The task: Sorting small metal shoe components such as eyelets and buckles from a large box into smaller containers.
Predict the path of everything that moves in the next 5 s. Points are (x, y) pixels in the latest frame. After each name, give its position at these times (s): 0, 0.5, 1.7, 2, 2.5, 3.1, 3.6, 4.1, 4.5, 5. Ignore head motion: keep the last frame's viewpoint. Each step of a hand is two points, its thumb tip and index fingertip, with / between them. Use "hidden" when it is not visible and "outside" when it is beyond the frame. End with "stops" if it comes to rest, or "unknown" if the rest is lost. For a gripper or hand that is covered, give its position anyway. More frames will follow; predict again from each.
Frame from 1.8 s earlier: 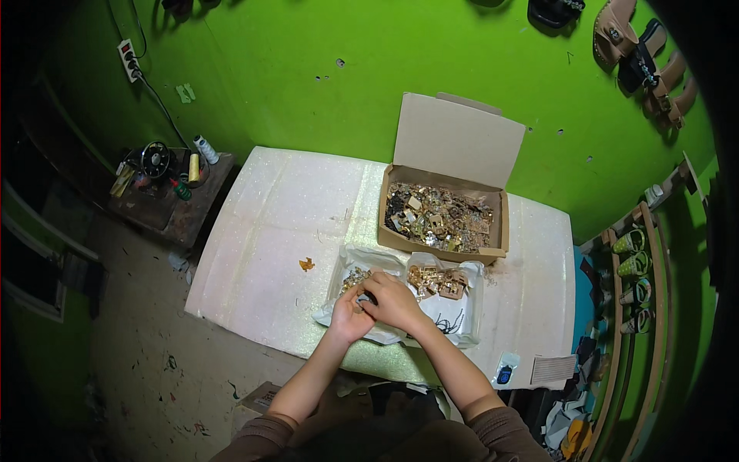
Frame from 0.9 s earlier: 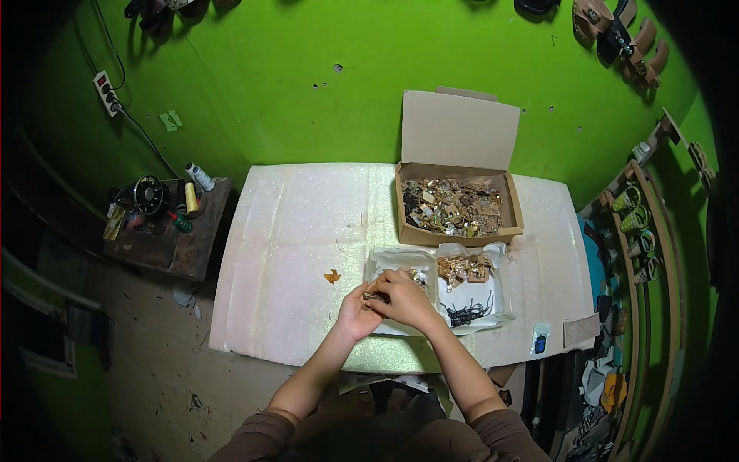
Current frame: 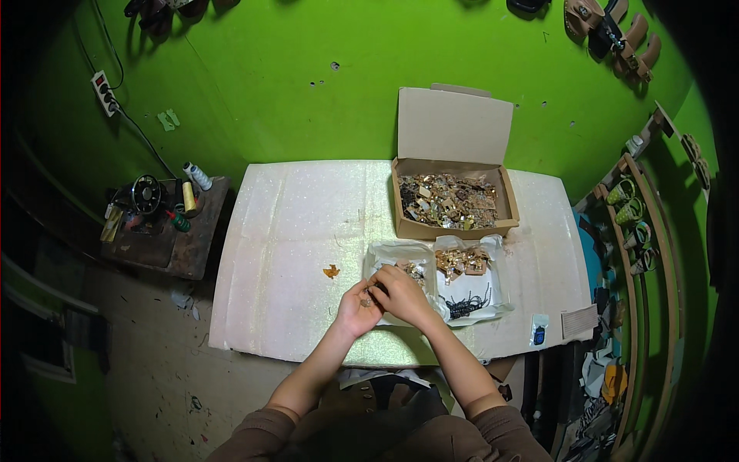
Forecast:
handful of small silvery metal fittings: (367, 299) (371, 296) (376, 294) (372, 291) (370, 293) (398, 293) (414, 298) (423, 302) (417, 301) (395, 304)
left hand: (368, 279)/(379, 275) (366, 281)/(384, 278) (363, 280)/(382, 269) (360, 279)/(378, 266) (360, 279)/(378, 267) (386, 280)/(400, 264) (400, 287)/(409, 270) (407, 292)/(417, 273) (401, 290)/(412, 272) (384, 288)/(402, 273)
right hand: (374, 292)/(377, 284) (373, 289)/(376, 286) (391, 288)/(392, 280) (395, 284)/(398, 274) (383, 303)/(385, 294) (462, 276)/(460, 275) (460, 305)/(460, 306) (466, 296)/(467, 294) (443, 306)/(439, 289) (408, 309)/(407, 301)

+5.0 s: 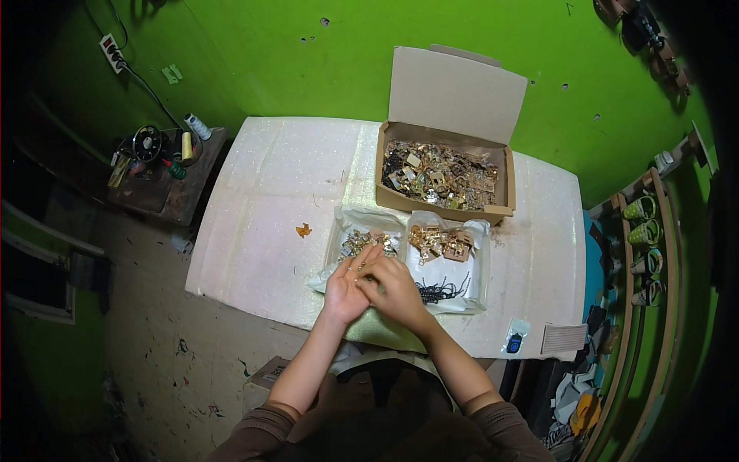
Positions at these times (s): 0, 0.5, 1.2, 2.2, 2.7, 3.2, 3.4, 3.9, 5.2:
handful of small silvery metal fittings: (357, 275) (341, 264) (343, 259) (371, 261) hidden hidden hidden hidden hidden
left hand: (348, 256)/(371, 244) (326, 247)/(349, 236) (332, 241)/(355, 232) (341, 218)/(364, 223) (335, 226)/(354, 218) (356, 217)/(365, 205) (404, 209)/(410, 196) (417, 157)/(422, 160) (455, 158)/(470, 174)
right hand: (364, 284)/(365, 275) (369, 262)/(375, 250) (389, 253)/(384, 243) (383, 248)/(372, 243) (388, 255)/(390, 241) (424, 251)/(415, 235) (458, 241)/(442, 229) (526, 184)/(515, 174) (473, 214)/(467, 213)

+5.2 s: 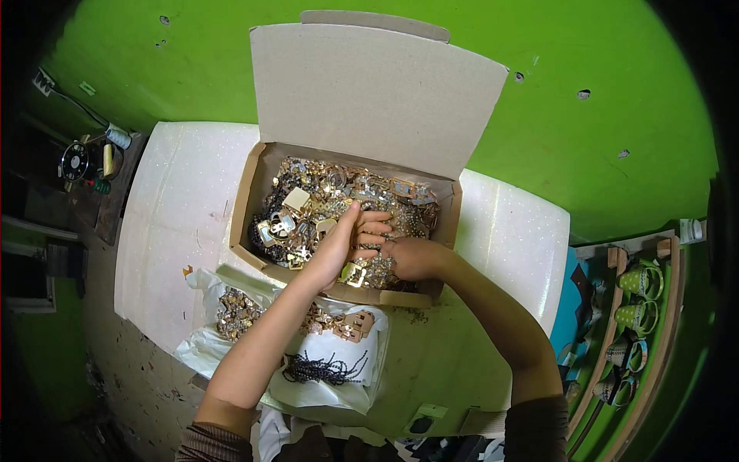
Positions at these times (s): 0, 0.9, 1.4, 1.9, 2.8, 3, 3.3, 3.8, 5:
left hand: (354, 201)/(387, 218) (323, 205)/(362, 211) (337, 214)/(362, 207) (335, 219)/(360, 211) stops
right hand: (393, 267)/(389, 259) (382, 257)/(385, 252) (388, 228)/(378, 218) (383, 279)/(399, 262) (385, 267)/(388, 257) (374, 246)/(370, 240) (363, 236)/(355, 231) (409, 253)/(411, 244) (407, 269)/(408, 269)

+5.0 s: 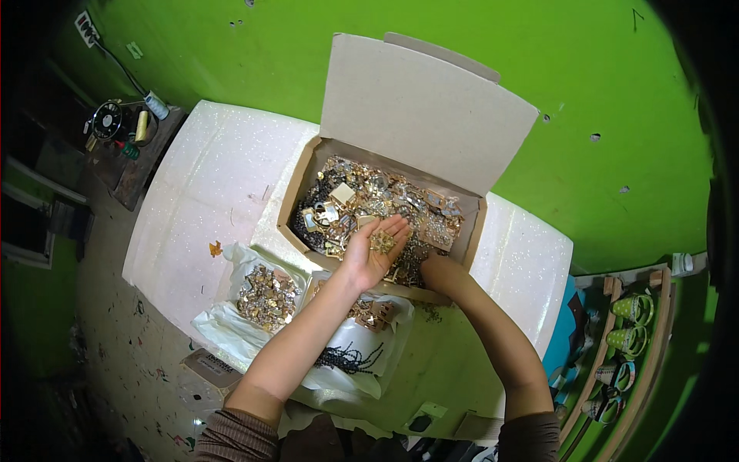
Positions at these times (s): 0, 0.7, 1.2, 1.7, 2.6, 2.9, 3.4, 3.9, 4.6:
handful of small pale gold fittings: (382, 241) (383, 237) (380, 238) (337, 281) (244, 297) stops
left hand: (376, 220)/(398, 216) (379, 215)/(397, 214) (373, 214)/(391, 211) (326, 253)/(351, 243) (239, 281)/(267, 274) (239, 279)/(267, 275) (239, 281)/(265, 280) stops
right hand: (427, 273)/(427, 273) (418, 240)/(407, 237) (432, 208)/(414, 194) (420, 273)/(410, 248) (274, 305)/(276, 290) (235, 312)/(237, 305) (240, 309)/(245, 305) stops

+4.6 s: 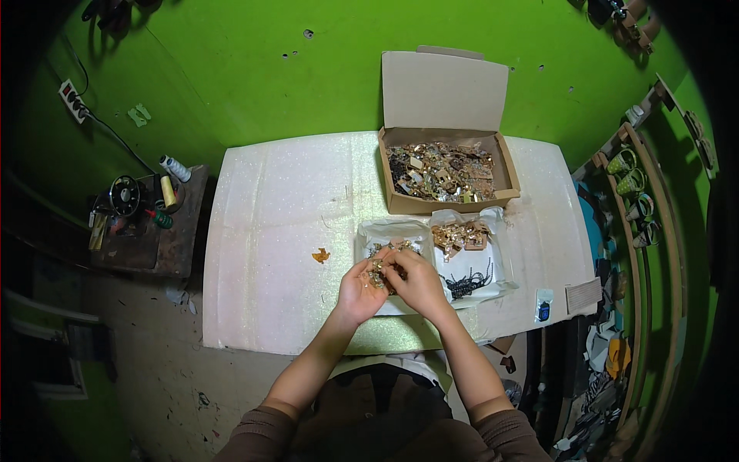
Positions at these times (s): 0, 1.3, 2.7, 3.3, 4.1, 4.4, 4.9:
handful of small pale gold fittings: (378, 273) (395, 263) (397, 272) hidden hidden hidden hidden
left hand: (368, 260)/(389, 248) (394, 240)/(399, 258) (387, 248)/(402, 249) (382, 247)/(391, 244) (453, 205)/(455, 199) (465, 177)/(469, 176) (438, 169)/(443, 168)
right hand: (389, 270)/(392, 264) (400, 253)/(392, 250) (414, 255)/(410, 248) (420, 257)/(420, 243) (490, 225)/(483, 215) (501, 180)/(493, 171) (455, 192)/(461, 191)

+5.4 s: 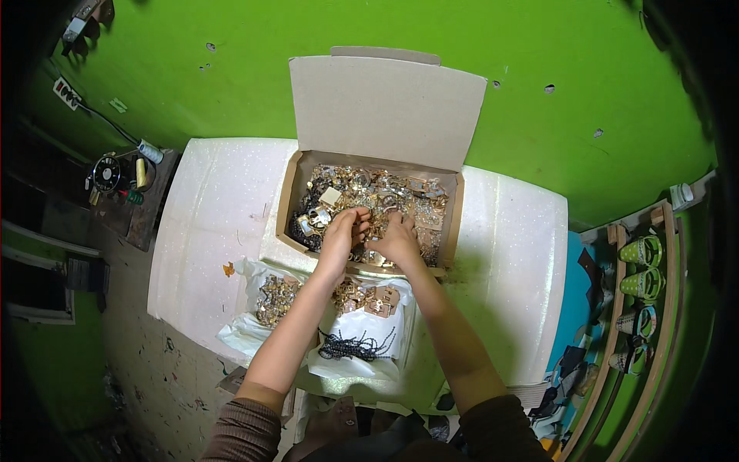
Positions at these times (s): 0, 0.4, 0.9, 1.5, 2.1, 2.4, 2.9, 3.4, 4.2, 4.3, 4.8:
handful of gold buckles: hidden hidden (379, 230) (370, 225) (353, 226) (346, 228) (349, 232) (349, 231) (365, 227) (365, 228) (347, 260)
left hand: (350, 212)/(366, 210) (341, 211)/(358, 210) (340, 213)/(356, 212) (337, 214)/(353, 212) (344, 206)/(364, 200) (337, 211)/(350, 202) (341, 213)/(353, 206) (341, 212)/(354, 205) (361, 207)/(377, 205) (361, 209)/(376, 207) (343, 237)/(358, 231)
right hand: (368, 247)/(396, 216) (368, 247)/(391, 223) (372, 246)/(386, 223) (373, 238)/(379, 230) (362, 217)/(360, 208) (402, 238)/(404, 233) (398, 267)/(397, 240) (397, 269)/(395, 252) (374, 223)/(363, 210) (376, 217)/(370, 206) (348, 259)/(358, 248)

